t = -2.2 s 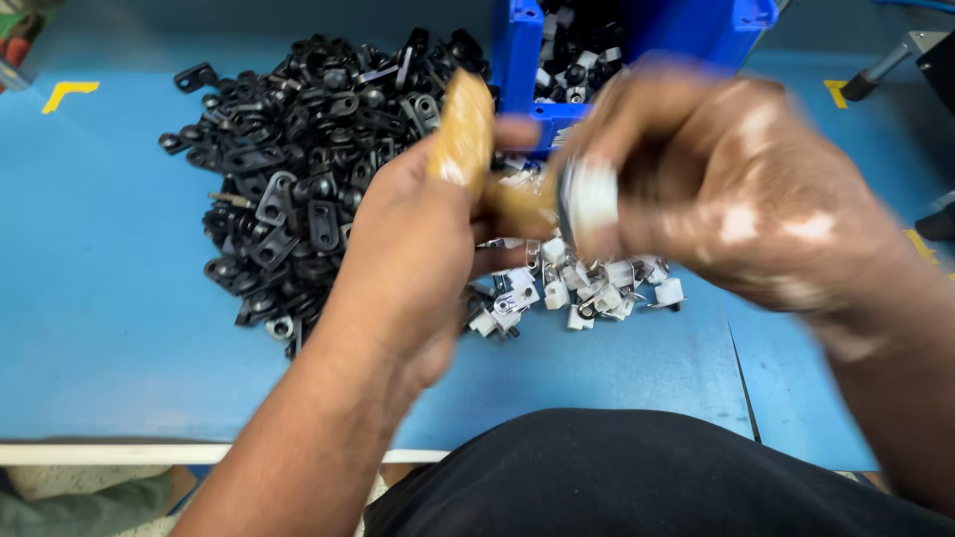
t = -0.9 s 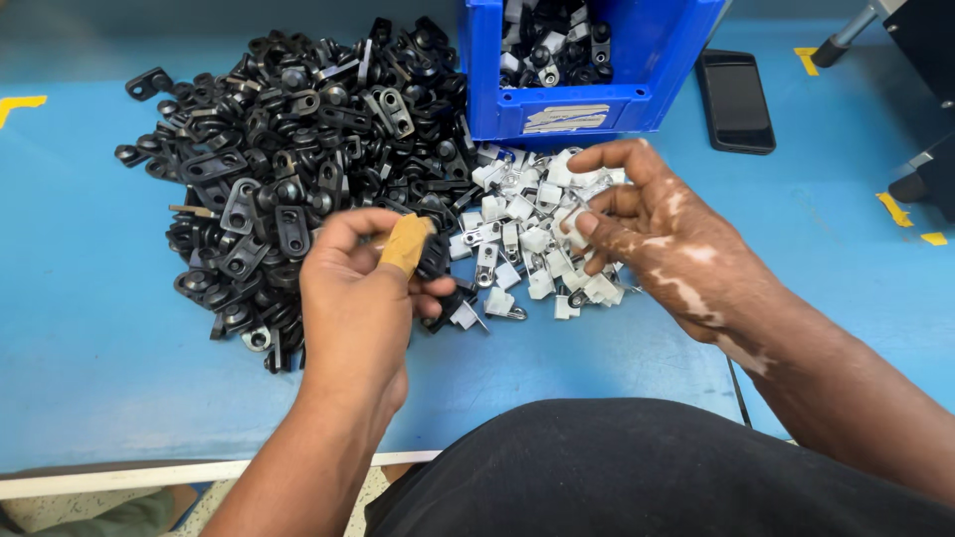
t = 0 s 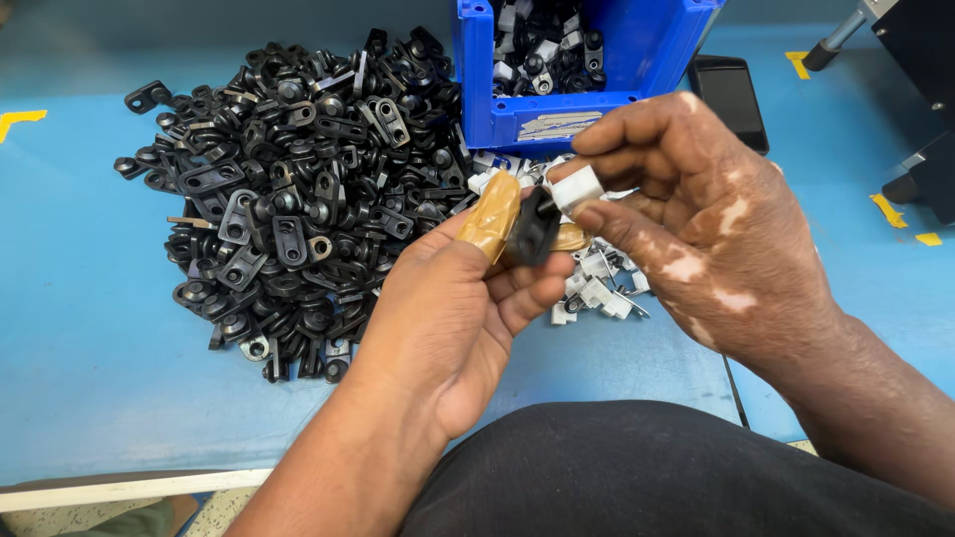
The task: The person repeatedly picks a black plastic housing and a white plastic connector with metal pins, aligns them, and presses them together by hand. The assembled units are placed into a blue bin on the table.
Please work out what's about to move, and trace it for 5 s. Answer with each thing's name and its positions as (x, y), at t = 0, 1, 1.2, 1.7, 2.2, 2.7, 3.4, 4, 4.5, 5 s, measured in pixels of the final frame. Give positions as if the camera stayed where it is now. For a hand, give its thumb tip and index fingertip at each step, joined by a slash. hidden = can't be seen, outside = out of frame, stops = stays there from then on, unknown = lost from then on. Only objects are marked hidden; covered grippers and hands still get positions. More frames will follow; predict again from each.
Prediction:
black plastic housing: (533, 227) (559, 202) (551, 211) (542, 172) (457, 155) (491, 76) (686, 54) hidden hidden hidden
white connector with metal pin: (575, 188) (578, 151) (580, 155) (593, 136) (509, 124) (570, 82) (661, 152) hidden hidden hidden
white connector with metal pin: (465, 325) (465, 325) (465, 325) (465, 325) (465, 325) (465, 325) (465, 325) (465, 325) (465, 325) (472, 367)
left hand: (507, 212)/(541, 199) (522, 191)/(514, 130) (554, 167)/(570, 118) (495, 149)/(501, 113) (415, 161)/(396, 108) (438, 69)/outside (604, 165)/(593, 55) (366, 228)/(374, 168) (413, 321)/(420, 301) (380, 312)/(384, 234)
right hand: (586, 211)/(590, 150) (573, 177)/(605, 97) (570, 202)/(611, 118) (566, 192)/(631, 106) (421, 154)/(456, 117) (493, 116)/(510, 70) (571, 219)/(689, 92) (620, 209)/(624, 169) (487, 334)/(469, 303) (472, 346)/(472, 360)

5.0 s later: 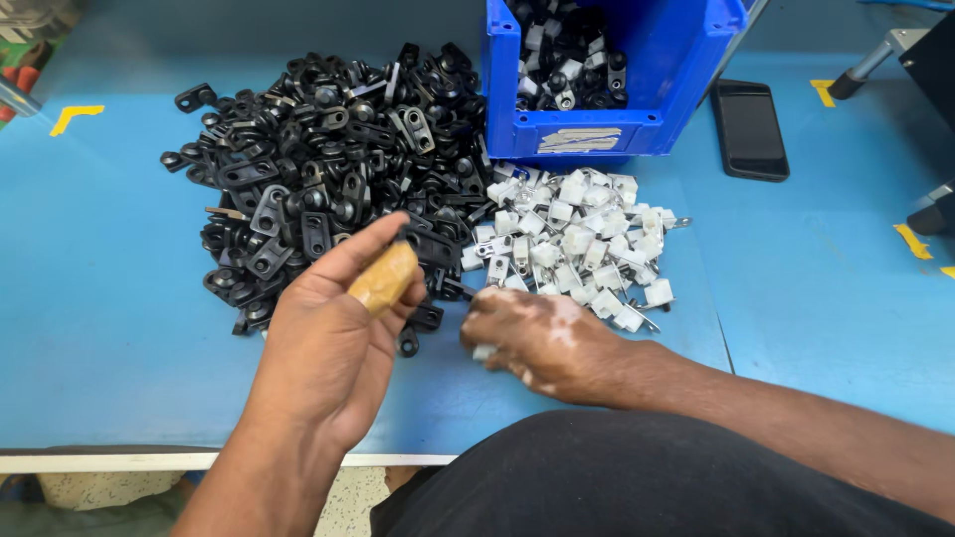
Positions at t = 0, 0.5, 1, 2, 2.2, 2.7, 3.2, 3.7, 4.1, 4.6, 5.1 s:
black plastic housing: hidden (504, 217) (539, 165) (582, 103) (554, 109) (494, 173) (434, 157) (441, 176) (450, 215) (466, 212) (430, 219)
white connector with metal pin: (483, 352) (545, 166) (571, 138) (635, 99) (639, 89) (549, 190) (499, 183) (429, 255) (440, 265) (444, 269) (422, 253)
left hand: (400, 289)/(408, 214) (461, 217)/(484, 212) (538, 182)/(544, 109) (518, 147)/(503, 87) (482, 100)/(499, 70) (458, 163)/(412, 70) (379, 175)/(358, 104) (416, 178)/(395, 85) (397, 245)/(381, 109) (421, 267)/(429, 157) (354, 204)/(426, 180)
right hand: (485, 332)/(484, 346) (552, 206)/(549, 129) (560, 153)/(558, 126) (578, 150)/(670, 88) (567, 147)/(642, 70) (483, 204)/(530, 154) (435, 184)/(465, 122) (432, 313)/(479, 195) (422, 330)/(471, 210) (435, 329)/(494, 229) (430, 312)/(470, 215)

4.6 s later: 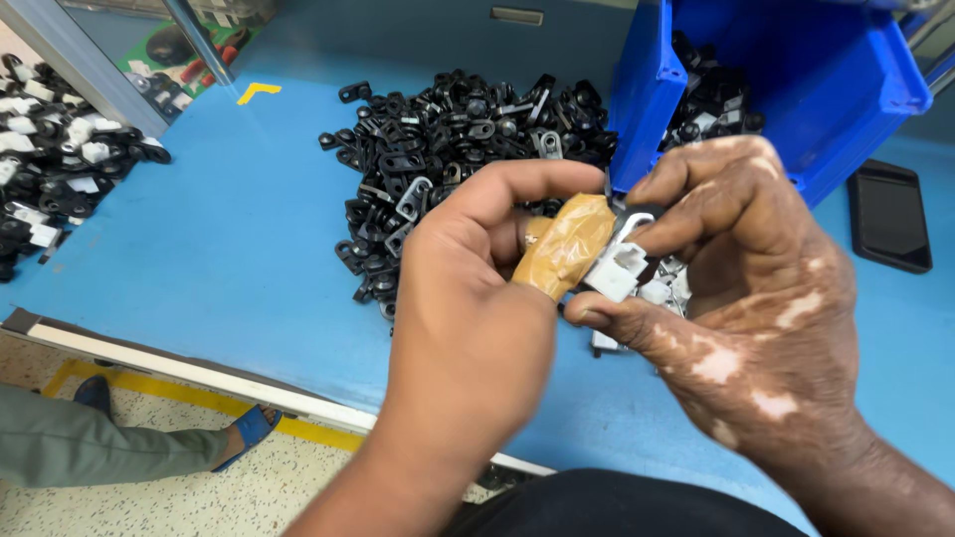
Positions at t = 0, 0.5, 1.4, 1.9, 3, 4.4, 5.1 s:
black plastic housing: (624, 227) (593, 225) (603, 199) (620, 177) hidden hidden hidden
white connector with metal pin: (616, 267) (604, 249) (609, 232) (593, 170) hidden hidden hidden
black plastic housing: hidden hidden hidden hidden hidden (720, 256) (781, 259)
white connector with metal pin: hidden hidden hidden hidden hidden (782, 253) (857, 216)
left hand: (564, 267)/(595, 174) (535, 199)/(584, 194) (543, 227)/(562, 204) (537, 188)/(560, 145) (516, 315)/(531, 291) (664, 245)/(694, 267) (772, 211)/(776, 153)
right hand: (576, 320)/(652, 246) (576, 304)/(635, 229) (588, 272)/(639, 208) (636, 233)/(683, 129) (633, 320)/(612, 291) (790, 270)/(783, 228) (796, 245)/(883, 168)

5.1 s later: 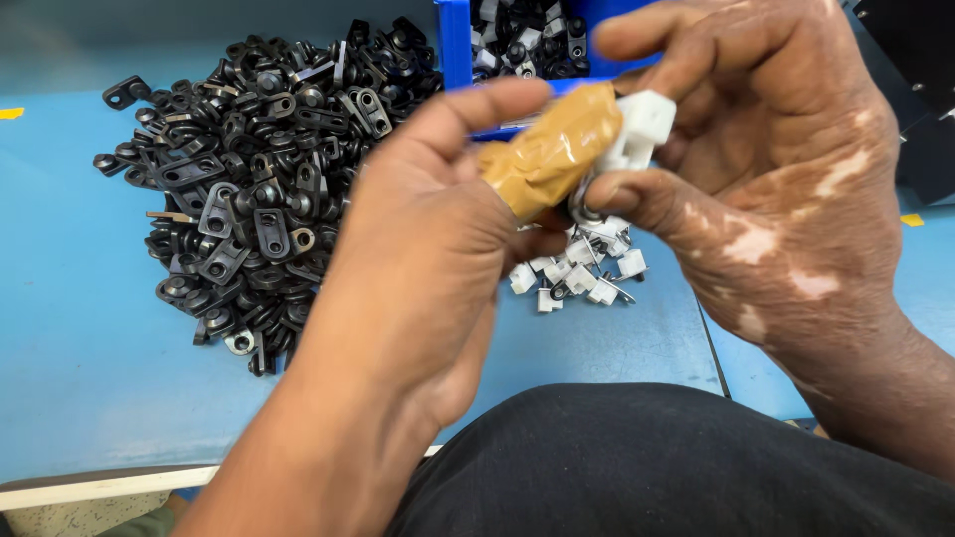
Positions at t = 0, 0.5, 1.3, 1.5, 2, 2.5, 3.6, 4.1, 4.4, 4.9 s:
black plastic housing: (588, 194) (591, 140) (545, 80) outside (558, 101) (576, 97) hidden hidden hidden hidden
white connector with metal pin: (637, 131) (658, 104) (595, 91) (626, 36) (589, 123) (586, 138) hidden hidden hidden hidden
black plastic housing: hidden hidden hidden hidden hidden hidden hidden (479, 283) (534, 254) (520, 218)
white connector with metal pin: hidden hidden hidden hidden hidden hidden hidden (551, 228) (561, 207) (574, 178)
left hand: (567, 144)/(559, 77) (553, 100)/(540, 62) (497, 77)/outside (484, 88)/outside (506, 82)/outside (519, 123)/(521, 36) (455, 273)/(452, 247) (456, 286)/(473, 239) (501, 237)/(516, 208) (487, 200)/(517, 201)
right hand: (589, 179)/(650, 71) (604, 145)/(678, 70) (528, 96)/(549, 32) (583, 82)/(601, 16) (541, 178)/(637, 30) (520, 209)/(631, 44) (499, 280)/(512, 239) (548, 242)/(539, 222) (557, 232)/(536, 193) (587, 212)/(586, 148)

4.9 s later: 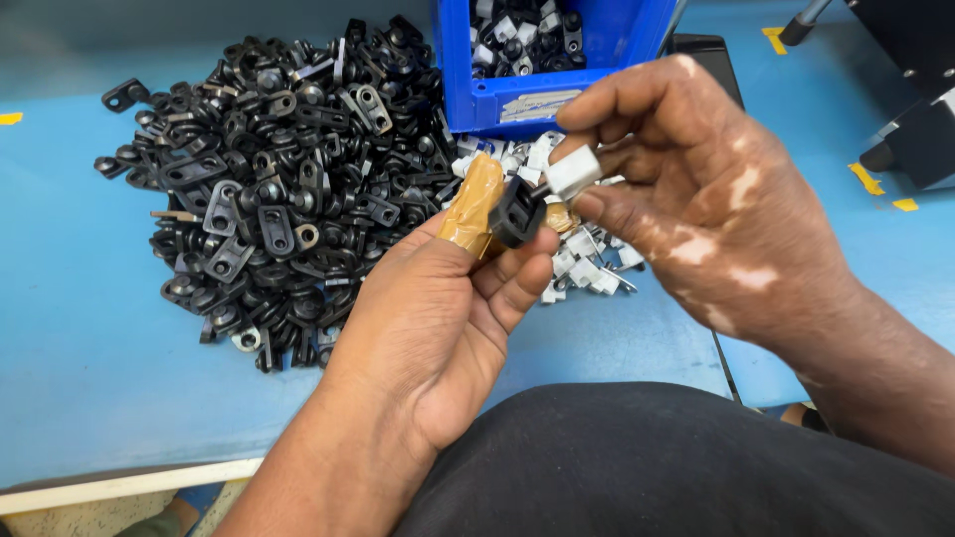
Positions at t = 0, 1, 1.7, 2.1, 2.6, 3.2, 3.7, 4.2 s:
black plastic housing: (516, 213) (562, 145) (634, 109) (620, 131) (629, 194) (643, 160) (672, 109) (831, 54)
white connector with metal pin: (571, 172) (608, 142) (680, 82) (662, 108) (683, 124) (691, 121) (739, 73) (954, 25)
left hand: (481, 195)/(513, 196) (499, 123)/(563, 152) (573, 142)/(604, 58) (565, 147)/(604, 96) (604, 145)/(609, 128) (594, 178)/(597, 96) (615, 98)/(627, 62) (735, 91)/outside
right hand: (586, 207)/(584, 140) (609, 150)/(617, 99) (669, 152)/(731, 44) (670, 175)/(706, 76) (651, 169)/(711, 74) (652, 150)/(724, 80) (695, 122)/(765, 61) (877, 44)/(904, 28)

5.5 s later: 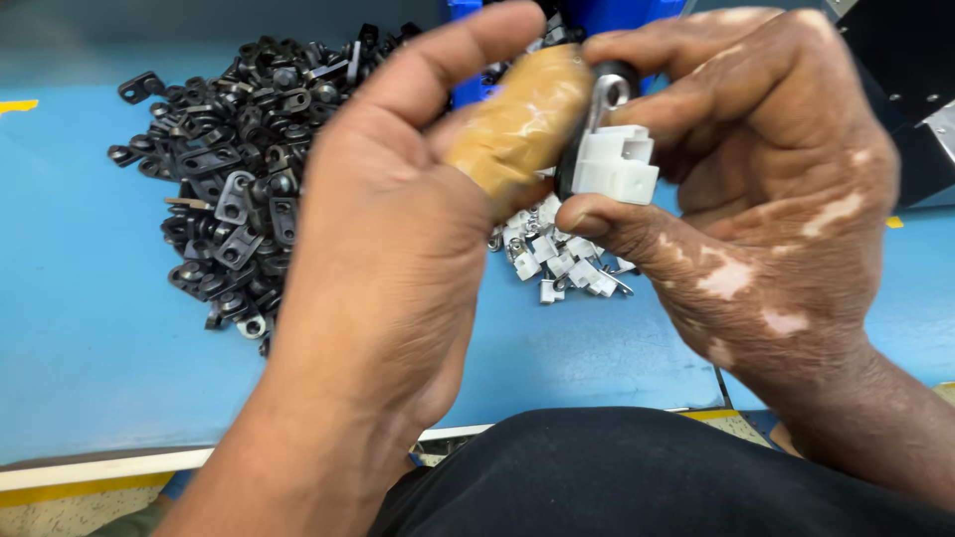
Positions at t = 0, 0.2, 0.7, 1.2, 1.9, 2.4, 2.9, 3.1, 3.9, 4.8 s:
black plastic housing: (591, 122) (619, 130) (621, 164) hidden hidden hidden hidden hidden hidden hidden
white connector with metal pin: (615, 163) (620, 192) (631, 198) hidden hidden hidden hidden hidden hidden hidden
black plastic housing: hidden hidden hidden hidden (493, 222) (646, 233) (695, 225) (681, 214) (599, 203) (673, 159)
white connector with metal pin: hidden hidden hidden (473, 268) (545, 292) (739, 222) (774, 174) (743, 171) (610, 145) (691, 105)
left hand: (534, 138)/(524, 52) (576, 139)/outside (565, 215)/(556, 137) (443, 329)/(434, 288) (457, 260)/(473, 219) (619, 218)/(644, 211) (655, 240)/(704, 184) (643, 197)/(674, 198) (571, 172)/(575, 135) (631, 159)/(656, 109)
right hand: (562, 238)/(650, 132) (546, 251)/(637, 121) (578, 263)/(654, 154) (665, 95)/(692, 74) (555, 322)/(551, 292) (732, 227)/(709, 204) (757, 195)/(745, 166) (737, 194)/(740, 149) (613, 177)/(609, 129) (672, 103)/(673, 75)

